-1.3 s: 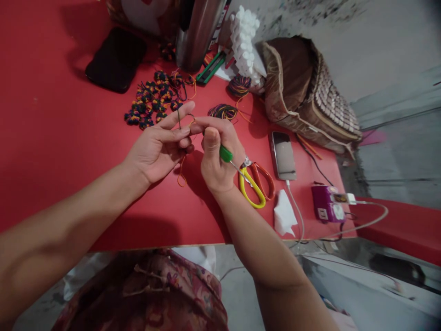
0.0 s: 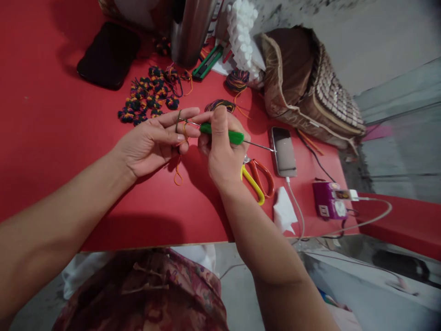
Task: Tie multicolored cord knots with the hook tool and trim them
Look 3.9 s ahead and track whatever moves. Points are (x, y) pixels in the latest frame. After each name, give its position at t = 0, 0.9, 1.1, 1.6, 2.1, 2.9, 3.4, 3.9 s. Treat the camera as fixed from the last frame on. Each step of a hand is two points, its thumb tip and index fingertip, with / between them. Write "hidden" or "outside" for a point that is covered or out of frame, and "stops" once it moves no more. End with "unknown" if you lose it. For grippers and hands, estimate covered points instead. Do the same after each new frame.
green-handled crochet hook: (222, 133) (209, 135) (210, 135) (211, 137) (222, 140) (212, 141) (220, 137) (219, 137)
multicolored knotting cord: (183, 129) (175, 122) (175, 122) (176, 121) (181, 124) (176, 121) stops
left hand: (187, 140)/(197, 113) (186, 126)/(187, 103) (186, 131)/(189, 105) (183, 123)/(190, 106) (183, 138)/(195, 112) (183, 132)/(189, 107) (182, 131)/(188, 104) (184, 127)/(187, 96)
right hand: (219, 106)/(186, 122) (174, 130)/(177, 119) (178, 133)/(178, 121) (178, 138)/(179, 122) (193, 124)/(186, 121) (187, 127)/(179, 127) (195, 119)/(186, 120) (191, 119)/(188, 120)

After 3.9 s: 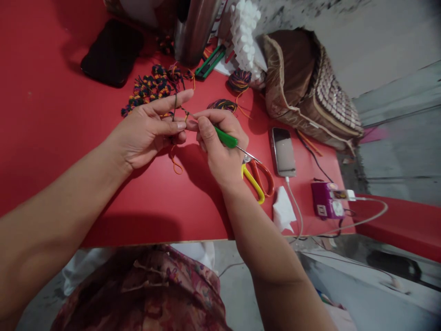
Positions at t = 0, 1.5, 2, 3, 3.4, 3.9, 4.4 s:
green-handled crochet hook: (222, 136) (226, 132) (222, 132) (224, 131) (231, 131) (237, 133) (239, 133)
left hand: (187, 126)/(191, 95) (183, 127)/(191, 105) (178, 129)/(192, 108) (175, 125)/(190, 104) (175, 126)/(193, 107) (166, 127)/(199, 108) (168, 130)/(195, 107)
right hand: (195, 118)/(191, 119) (203, 115)/(197, 117) (210, 110)/(196, 118) (214, 105)/(199, 117) (212, 107)/(204, 118) (220, 102)/(209, 126) (235, 95)/(210, 126)

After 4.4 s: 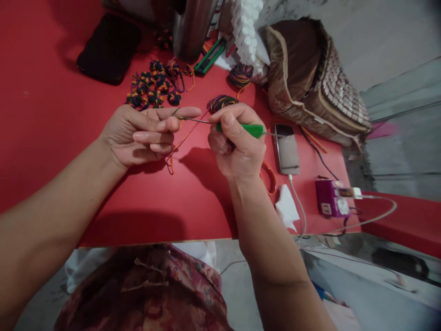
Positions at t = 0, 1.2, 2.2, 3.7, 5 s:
green-handled crochet hook: (240, 130) (223, 129) (226, 129) (247, 130) (209, 148)
multicolored knotting cord: (178, 120) (182, 123) (181, 122) (193, 140) (177, 118)
left hand: (166, 128)/(194, 104) (190, 132)/(199, 109) (186, 125)/(198, 99) (196, 146)/(212, 118) (193, 127)/(192, 90)
right hand: (235, 90)/(209, 124) (209, 96)/(200, 118) (194, 108)/(198, 115) (253, 72)/(218, 139) (182, 119)/(179, 129)

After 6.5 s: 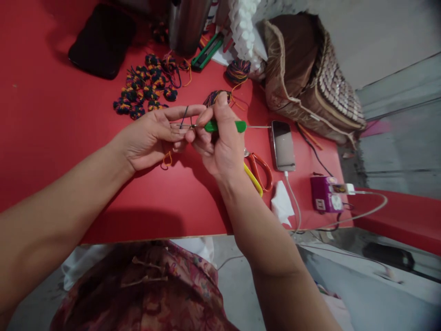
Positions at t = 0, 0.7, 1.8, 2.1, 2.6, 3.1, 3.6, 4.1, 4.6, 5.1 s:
green-handled crochet hook: (226, 126) (226, 117) (217, 121) (210, 129) (214, 123) (218, 120) (218, 120) (217, 122) (222, 124) (227, 122)
multicolored knotting cord: (186, 126) (181, 114) (179, 113) (179, 113) (175, 109) (171, 103) (170, 98) (169, 100) (166, 106) (166, 108)
left hand: (193, 134)/(201, 110) (189, 119)/(191, 94) (187, 118)/(188, 79) (187, 120)/(189, 82) (175, 111)/(183, 78) (166, 109)/(181, 81) (166, 105)/(178, 73) (157, 102)/(177, 81) (148, 98)/(171, 94) (150, 99)/(180, 94)
right hand: (234, 62)/(203, 122) (231, 68)/(202, 108) (205, 92)/(193, 101) (191, 107)/(183, 106) (198, 103)/(187, 95) (206, 97)/(191, 98) (202, 100)/(197, 99) (201, 100)/(193, 102) (205, 102)/(192, 105) (211, 98)/(202, 106)

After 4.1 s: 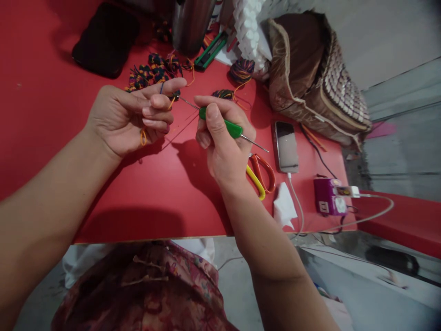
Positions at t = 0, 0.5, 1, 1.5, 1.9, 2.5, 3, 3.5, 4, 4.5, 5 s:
green-handled crochet hook: (221, 122) (225, 124) (231, 122) (221, 119) (215, 122) (225, 122) (242, 94) (218, 120) (219, 120) (220, 115) (205, 82)
multicolored knotting cord: (172, 99) (168, 106) (169, 107) (184, 118) (182, 115) (179, 121) (186, 95) (179, 117) (181, 112) (187, 114) (170, 102)
left hand: (160, 102)/(180, 81) (151, 97)/(174, 93) (153, 99)/(183, 93) (185, 127)/(203, 102) (189, 128)/(205, 99) (182, 115)/(186, 91) (183, 81)/(191, 50) (180, 113)/(193, 88) (182, 111)/(191, 89) (175, 110)/(176, 93) (164, 85)/(151, 66)
right hand: (204, 100)/(196, 101) (208, 102)/(196, 104) (215, 98)/(206, 106) (216, 87)/(196, 104) (188, 114)/(188, 109) (191, 108)/(198, 110) (200, 69)/(205, 73) (188, 102)/(189, 103) (188, 103)/(189, 104) (194, 93)/(193, 98) (202, 90)/(197, 116)

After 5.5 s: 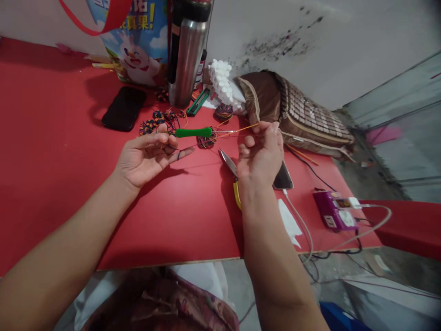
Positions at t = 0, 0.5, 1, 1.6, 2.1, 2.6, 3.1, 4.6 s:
green-handled crochet hook: (194, 132) (195, 133) (207, 148) (206, 152) (211, 152) (215, 156) (220, 156) (220, 156)
multicolored knotting cord: (172, 147) (172, 150) (182, 154) (175, 154) (179, 145) (178, 151) (180, 145) (179, 151)
left hand: (166, 136)/(158, 128) (168, 136)/(158, 129) (182, 150)/(180, 142) (173, 147)/(171, 142) (178, 150)/(186, 130) (175, 148)/(187, 130) (180, 145)/(183, 126) (172, 151)/(189, 130)
right hand: (273, 115)/(256, 126) (200, 135)/(206, 142) (183, 159)/(180, 162) (188, 171)/(189, 130) (198, 146)/(194, 137) (206, 140)/(201, 151) (206, 140)/(200, 148) (223, 125)/(201, 147)

